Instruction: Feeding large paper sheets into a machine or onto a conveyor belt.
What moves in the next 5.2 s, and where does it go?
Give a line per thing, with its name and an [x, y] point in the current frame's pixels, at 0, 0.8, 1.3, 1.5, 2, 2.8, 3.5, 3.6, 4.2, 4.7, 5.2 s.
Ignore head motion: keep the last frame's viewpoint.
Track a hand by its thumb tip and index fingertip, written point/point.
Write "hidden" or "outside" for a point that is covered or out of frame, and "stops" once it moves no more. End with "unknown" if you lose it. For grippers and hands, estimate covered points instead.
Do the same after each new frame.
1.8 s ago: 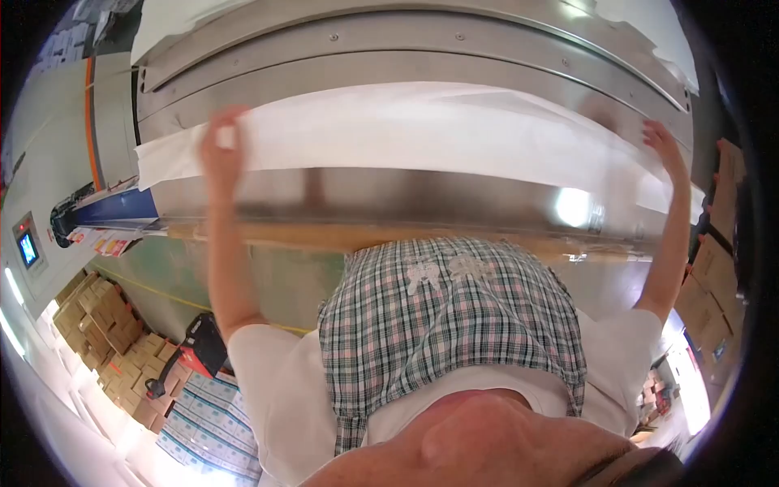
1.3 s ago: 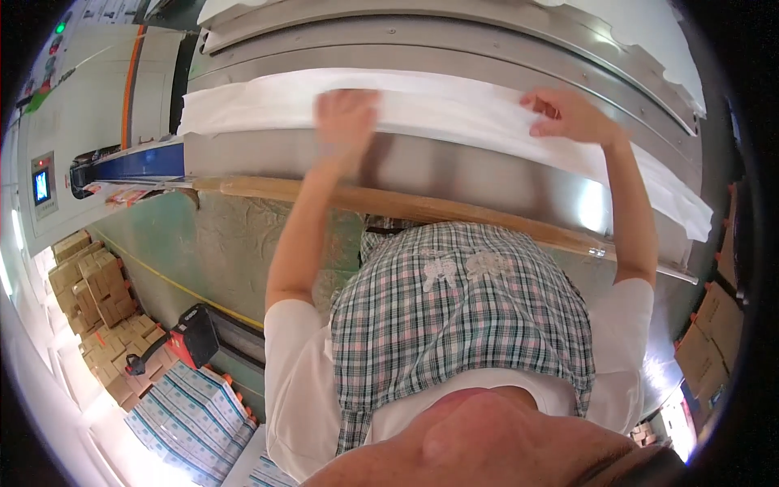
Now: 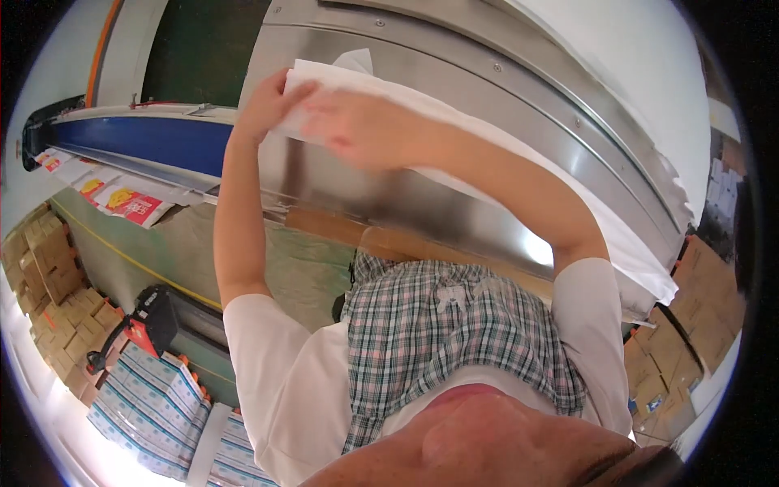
long white folded paper stack: [487, 149] [447, 133] [443, 131] [448, 130] [463, 145] [530, 181] [555, 194] [557, 196] [585, 207] [607, 224] [539, 166]
left hand: [304, 79]/[305, 72] [331, 76]/[316, 59] [283, 87]/[288, 71] [318, 139]/[327, 127] [273, 93]/[283, 94] [356, 83]/[350, 64] [285, 95]/[275, 91] [357, 101]/[342, 91] [421, 117]/[389, 106] [414, 116]/[381, 107] [409, 110]/[374, 101]
right hand: [341, 122]/[318, 107] [320, 60]/[323, 60] [326, 82]/[321, 71] [327, 81]/[319, 74] [332, 42]/[335, 12] [534, 207]/[537, 193] [616, 236]/[618, 221] [617, 234]/[619, 219] [639, 248]/[648, 230] [673, 267]/[681, 267] [657, 275]/[655, 272]

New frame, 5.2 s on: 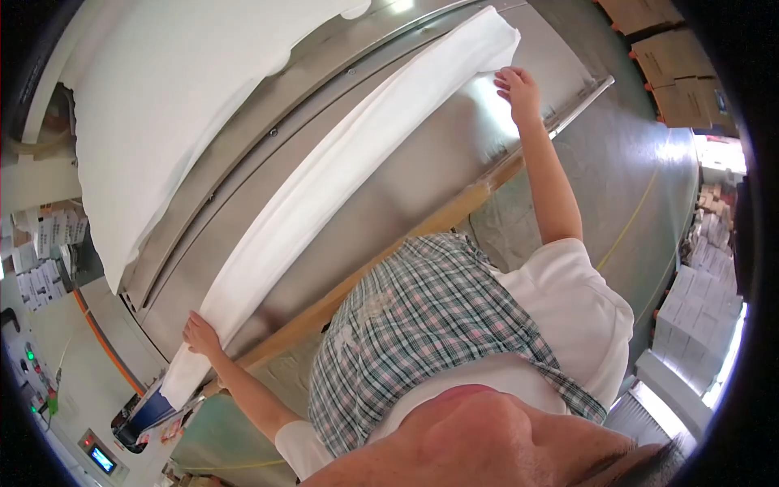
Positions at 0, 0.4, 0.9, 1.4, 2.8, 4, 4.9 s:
long white folded paper stack: [323, 185] [318, 185] [319, 185] [314, 187] [282, 294] [225, 329] [168, 384]
left hand: [193, 313]/[190, 318] [192, 312]/[190, 317] [193, 311]/[192, 316] [192, 313]/[190, 318] [373, 221]/[366, 189] [358, 193]/[359, 179] [337, 206]/[323, 187]
right hand: [501, 69]/[500, 68] [507, 43]/[502, 46] [511, 7]/[507, 10] [497, 17]/[503, 20] [375, 198]/[365, 184] [385, 125]/[388, 130] [489, 77]/[486, 60]

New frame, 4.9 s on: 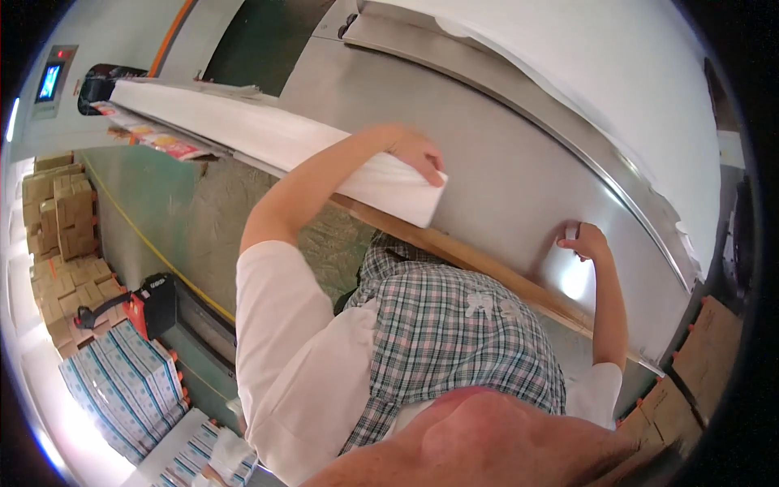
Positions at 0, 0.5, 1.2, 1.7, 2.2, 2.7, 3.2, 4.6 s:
long white folded paper stack: [262, 131] [166, 25] [166, 25] [166, 25] [166, 25] [166, 25] [166, 25] hidden
long white folded paper stack: hidden hidden [519, 59] [521, 60] [525, 59] [517, 61] [526, 68] [627, 165]
left hand: [435, 188]/[438, 172] outside outside [433, 14]/[423, 8] [451, 47]/[455, 14] [448, 46]/[450, 17] [461, 60]/[471, 19] [390, 42]/[406, 9]
right hand: [561, 244]/[574, 237] [632, 208]/[619, 219] [603, 173]/[591, 189] [580, 167]/[574, 182] [473, 21]/[473, 22] [468, 21]/[464, 20] [530, 49]/[535, 54] [687, 264]/[694, 236]

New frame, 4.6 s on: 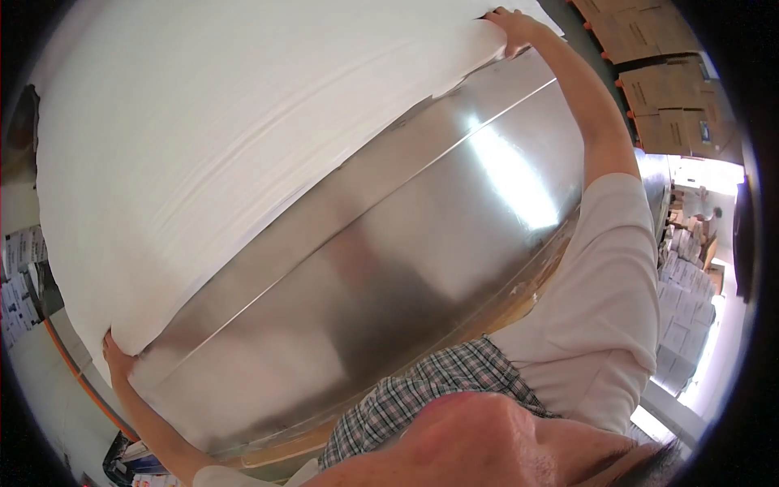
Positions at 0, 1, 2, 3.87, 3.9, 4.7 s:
long white folded paper stack: [304, 152] [255, 193] [379, 364] [228, 398] [226, 395] [210, 392]
left hand: [136, 355]/[107, 328] [108, 361]/[87, 350] [218, 446]/[198, 437] [218, 406]/[201, 397] [208, 404]/[192, 396] [199, 415]/[204, 415]
right hand: [514, 56]/[483, 19] [545, 13]/outside [581, 182]/[575, 163] [245, 414]/[240, 421] [245, 412]/[239, 419] [170, 415]/[171, 390]

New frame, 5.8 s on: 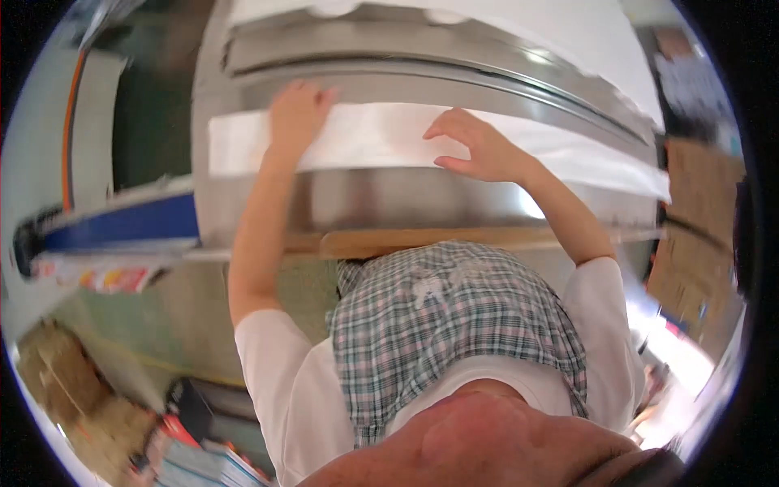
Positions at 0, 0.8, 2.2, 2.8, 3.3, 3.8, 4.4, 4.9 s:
long white folded paper stack: [456, 138] [469, 143] [528, 148] [412, 181] [245, 200] [37, 165] stops
left hand: [321, 95]/[310, 102] [304, 136]/[288, 135] [336, 136]/[310, 133] [368, 193]/[359, 175] [396, 199]/[387, 185] [261, 78]/[258, 69] outside [229, 2]/[238, 5]
right hand: [444, 158]/[432, 138] [565, 159]/[564, 141] [626, 137]/[627, 137] [564, 182]/[550, 168] [428, 172]/[427, 163] [487, 61]/[474, 71] [492, 53]/[484, 67] [493, 70]/[483, 83]

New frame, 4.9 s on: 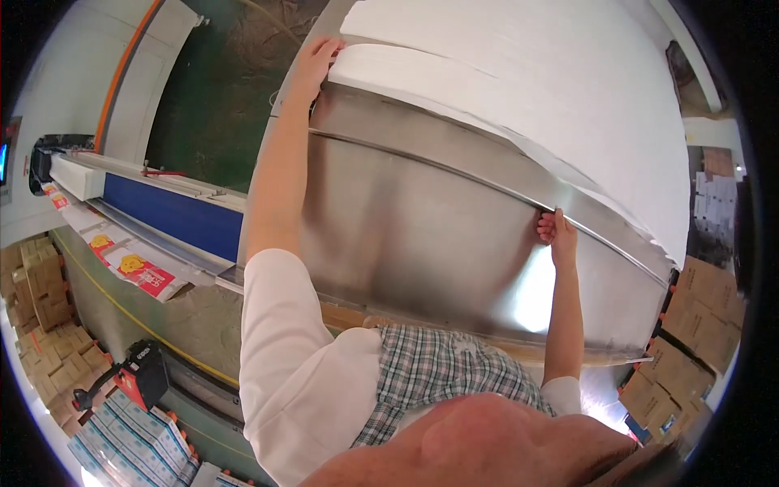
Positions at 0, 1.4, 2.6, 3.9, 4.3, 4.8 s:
long white folded paper stack: [523, 112] [559, 148] [609, 190] [602, 195] [622, 202] [625, 274]
left hand: [334, 39]/[342, 46] [430, 114]/[444, 61] [339, 94]/[360, 52] [358, 91]/[380, 55] [338, 68]/[357, 34] [307, 141]/[313, 94]
right hand: [559, 209]/[545, 216] [586, 150]/[586, 146] [659, 251]/[668, 229] [660, 248]/[668, 233] [682, 248]/[689, 240] [686, 301]/[692, 291]

